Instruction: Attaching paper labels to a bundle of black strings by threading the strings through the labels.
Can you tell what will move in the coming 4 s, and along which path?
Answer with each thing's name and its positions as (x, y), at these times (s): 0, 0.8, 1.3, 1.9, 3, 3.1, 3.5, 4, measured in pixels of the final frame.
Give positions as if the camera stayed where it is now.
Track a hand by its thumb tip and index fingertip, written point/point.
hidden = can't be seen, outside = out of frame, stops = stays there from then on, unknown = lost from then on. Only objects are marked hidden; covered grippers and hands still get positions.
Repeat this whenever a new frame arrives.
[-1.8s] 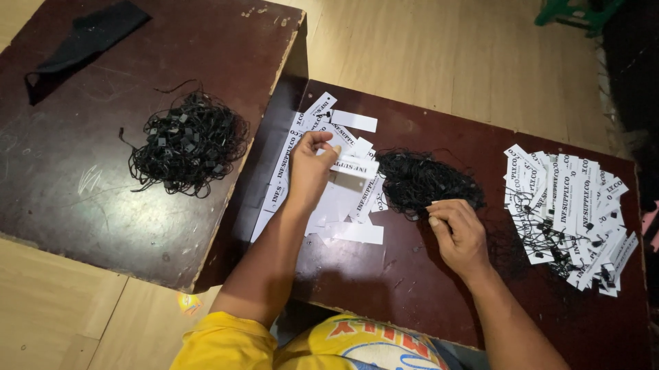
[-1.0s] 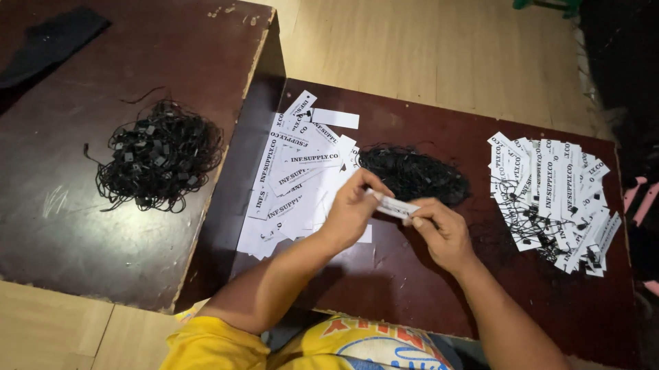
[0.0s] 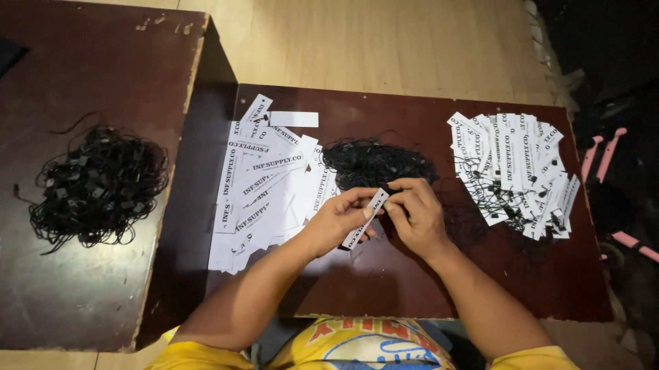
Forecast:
white printed paper label: (364, 219) (385, 213) (376, 223) (386, 231) stops
left hand: (372, 212)/(381, 191) (395, 193)/(405, 193) (385, 200)/(389, 202) (385, 204)/(385, 203) stops
right hand: (388, 199)/(390, 203) (405, 190)/(408, 197) (394, 202)/(397, 207) (397, 199)/(396, 206) (394, 201)/(392, 207) stops

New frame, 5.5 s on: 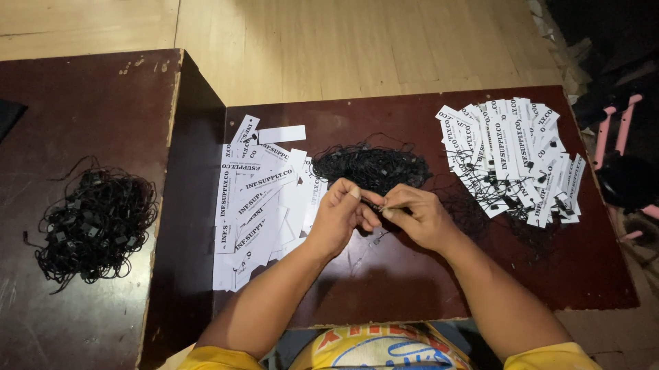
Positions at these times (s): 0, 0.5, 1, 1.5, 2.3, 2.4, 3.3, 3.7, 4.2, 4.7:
white printed paper label: (399, 206) (419, 186) (424, 168) (416, 159) (452, 139) (458, 136) (443, 136) (452, 135) (537, 126) (557, 140)
black string with plastic tab: (377, 209) (387, 213) (388, 208) (388, 206) (424, 188) (430, 186) (424, 182) (435, 187) (506, 175) hidden
left hand: (359, 188)/(360, 194) (382, 217)/(379, 210) (372, 207)/(366, 216) (373, 213)/(367, 219) (385, 221)/(381, 224) (389, 224)/(384, 226) (385, 218)/(388, 209) stops
right hand: (385, 206)/(386, 214) (391, 198)/(390, 205) (397, 193)/(398, 188) (408, 184)/(408, 184) (440, 166)/(443, 162) (447, 163)/(450, 159) (439, 166)/(451, 150) (450, 165)/(457, 153) (535, 159)/(552, 142) (552, 165)/(562, 155)

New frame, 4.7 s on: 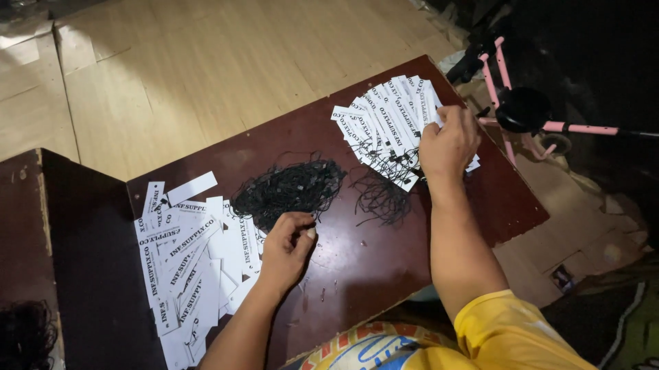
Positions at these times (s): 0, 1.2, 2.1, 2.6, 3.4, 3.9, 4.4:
black string with plastic tab: hidden hidden (340, 177) (333, 174) (318, 215) (336, 188) (313, 200)
left hand: (312, 231)/(314, 222) (312, 229)/(313, 222) (313, 229)/(312, 223) (312, 230)/(312, 223) (321, 223)/(321, 220) (309, 220)/(307, 221) (285, 216)/(284, 219)
right hand: (436, 127)/(439, 116) (340, 182)/(341, 178) (345, 170)/(343, 170) (342, 174)/(336, 169) (315, 209)/(312, 212) (367, 145)/(364, 145) (339, 181)/(332, 179)

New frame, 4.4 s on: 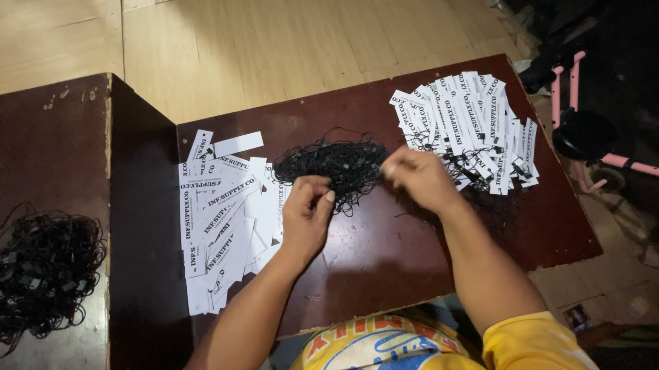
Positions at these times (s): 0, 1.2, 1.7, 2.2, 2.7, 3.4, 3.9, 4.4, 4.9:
white printed paper label: (233, 195) (233, 195) (233, 195) (233, 195) (233, 195) hidden hidden (251, 189) (253, 199)
black string with plastic tab: (360, 183) (350, 210) (346, 211) (345, 209) (342, 207) (341, 218) (324, 229) (325, 227) (320, 219)
left hand: (330, 193)/(328, 195) (345, 211)/(345, 205) (345, 211)/(344, 203) (345, 211)/(344, 200) (332, 197)/(331, 197) (247, 193)/(231, 188) (245, 185)/(233, 182) (257, 189)/(254, 183) (254, 187)/(256, 176)
right hand: (390, 170)/(384, 166) (352, 212)/(346, 198) (346, 214)/(350, 220) (348, 209)/(355, 215) (348, 199)/(350, 207) (342, 209)/(343, 215) (326, 224)/(326, 229) (328, 224)/(327, 228) (323, 220)/(324, 222)

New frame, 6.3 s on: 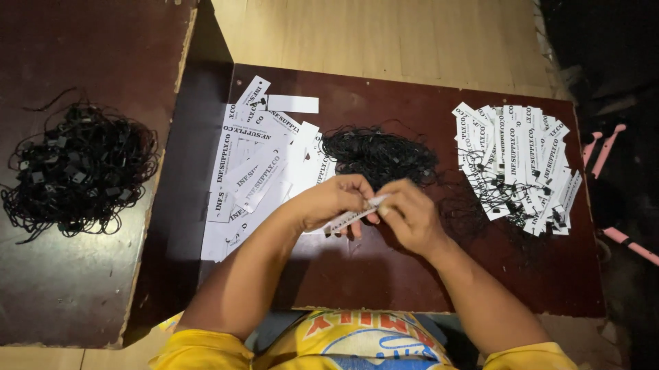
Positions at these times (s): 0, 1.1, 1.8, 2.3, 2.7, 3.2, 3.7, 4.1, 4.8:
white printed paper label: (355, 215) (372, 212) (372, 221) (374, 224) (371, 225) (371, 223) (373, 226) (373, 230) (368, 212)
black string with plastic tab: (378, 206) (391, 187) (387, 198) (384, 194) (382, 195) (385, 195) (383, 197) (382, 197) (377, 192)
left hand: (368, 209)/(373, 202) (378, 189)/(390, 187) (378, 195)/(380, 197) (380, 193)/(378, 198) (374, 193)/(375, 198) (377, 193)/(375, 199) (378, 192)/(375, 197) (376, 192)/(373, 195) (371, 176)/(370, 182)
right hand: (381, 205)/(383, 210) (392, 189)/(393, 194) (387, 194)/(389, 202) (381, 204)/(384, 185) (380, 204)/(379, 188) (384, 200)/(383, 187) (385, 199)/(385, 198) (385, 200)/(384, 200) (383, 200)/(383, 204)

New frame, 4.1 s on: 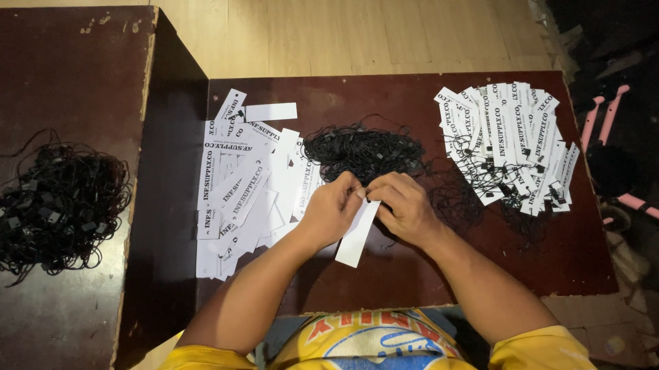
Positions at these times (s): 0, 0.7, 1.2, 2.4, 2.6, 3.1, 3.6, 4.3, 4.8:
white printed paper label: (357, 232) (350, 214) (352, 212) (389, 162) (379, 175) (377, 181) (380, 171) (396, 162) (439, 141)
black string with plastic tab: (367, 196) (360, 192) (346, 185) (360, 182) (371, 196) (371, 203) (371, 200) (373, 196) (388, 190)
left hand: (360, 192)/(358, 195) (352, 176)/(354, 183) (320, 157)/(318, 161) (334, 173)/(328, 177) (331, 166)/(325, 162) (362, 198)/(370, 186) (366, 206)/(368, 192) (360, 198)/(363, 196) (362, 200)/(364, 198)
right hand: (369, 199)/(369, 199) (366, 200)/(368, 203) (364, 202)/(365, 202) (388, 178)/(389, 186) (379, 185)/(382, 193) (378, 192)/(381, 199) (377, 190)/(382, 194) (385, 183)/(387, 183) (418, 161)/(418, 164)

